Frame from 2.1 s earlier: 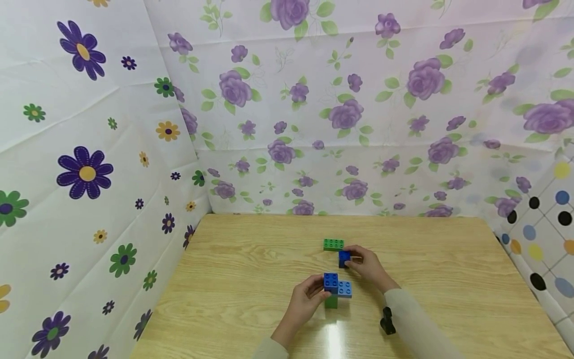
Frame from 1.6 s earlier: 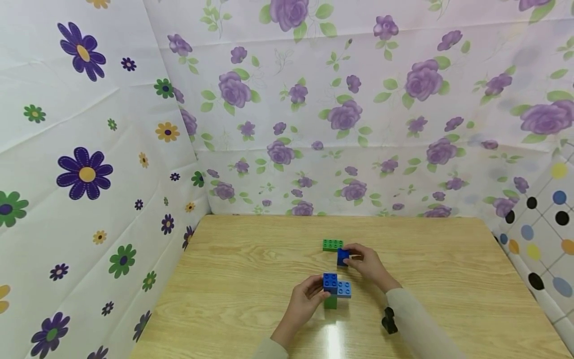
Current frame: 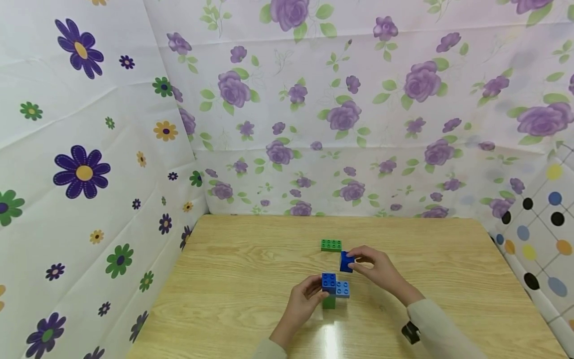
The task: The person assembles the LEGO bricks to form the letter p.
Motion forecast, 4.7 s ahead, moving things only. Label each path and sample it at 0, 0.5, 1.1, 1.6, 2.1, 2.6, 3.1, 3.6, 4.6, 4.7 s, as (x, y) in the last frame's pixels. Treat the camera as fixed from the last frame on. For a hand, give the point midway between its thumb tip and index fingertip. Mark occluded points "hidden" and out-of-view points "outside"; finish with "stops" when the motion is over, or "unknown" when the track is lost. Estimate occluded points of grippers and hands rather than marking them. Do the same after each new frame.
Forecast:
dark blue square LEGO brick: (347, 262) (349, 269) (351, 279) stops
right hand: (344, 258) (346, 266) (347, 276) (348, 279) (347, 282) (345, 284) (346, 285) (346, 282) (347, 248) (346, 247)

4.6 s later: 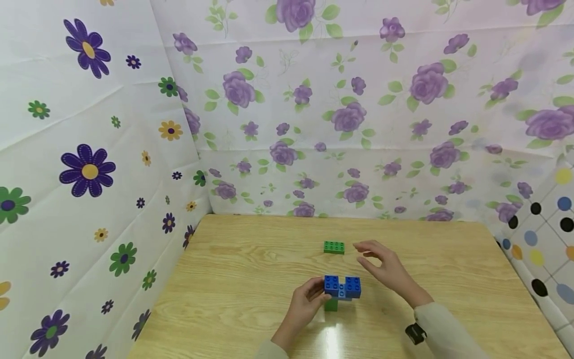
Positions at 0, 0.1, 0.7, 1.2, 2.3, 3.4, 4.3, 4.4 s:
right hand: (350, 250) (350, 249) (343, 240) (334, 238) (332, 250) stops

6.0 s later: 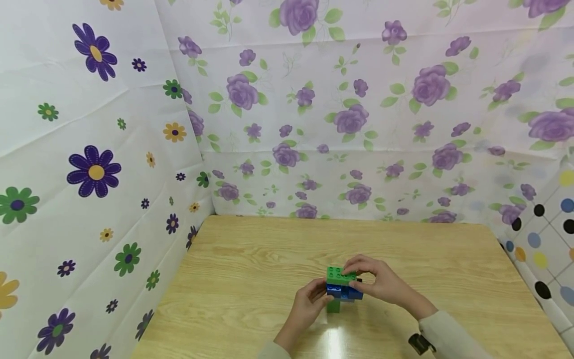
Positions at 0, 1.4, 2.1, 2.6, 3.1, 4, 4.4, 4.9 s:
dark blue square LEGO brick: (356, 293) (358, 287) (359, 286) (360, 287) (360, 287) (359, 288) (359, 288) (359, 282)
right hand: (340, 276) (341, 280) (341, 282) (341, 284) (340, 283) (354, 282) (355, 282) (356, 274)

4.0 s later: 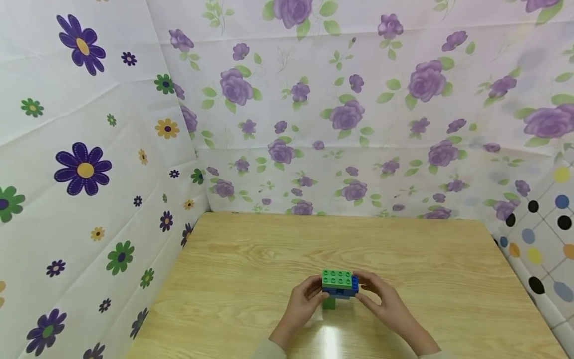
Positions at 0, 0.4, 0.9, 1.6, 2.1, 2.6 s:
dark blue square LEGO brick: (354, 285) (354, 285) (354, 279) (350, 273) stops
green rectangular LEGO brick: (337, 279) (337, 278) (338, 268) (336, 260) stops
left hand: (323, 283) (322, 283) (322, 277) stops
right hand: (349, 279) (350, 279) (351, 271) (351, 265) stops

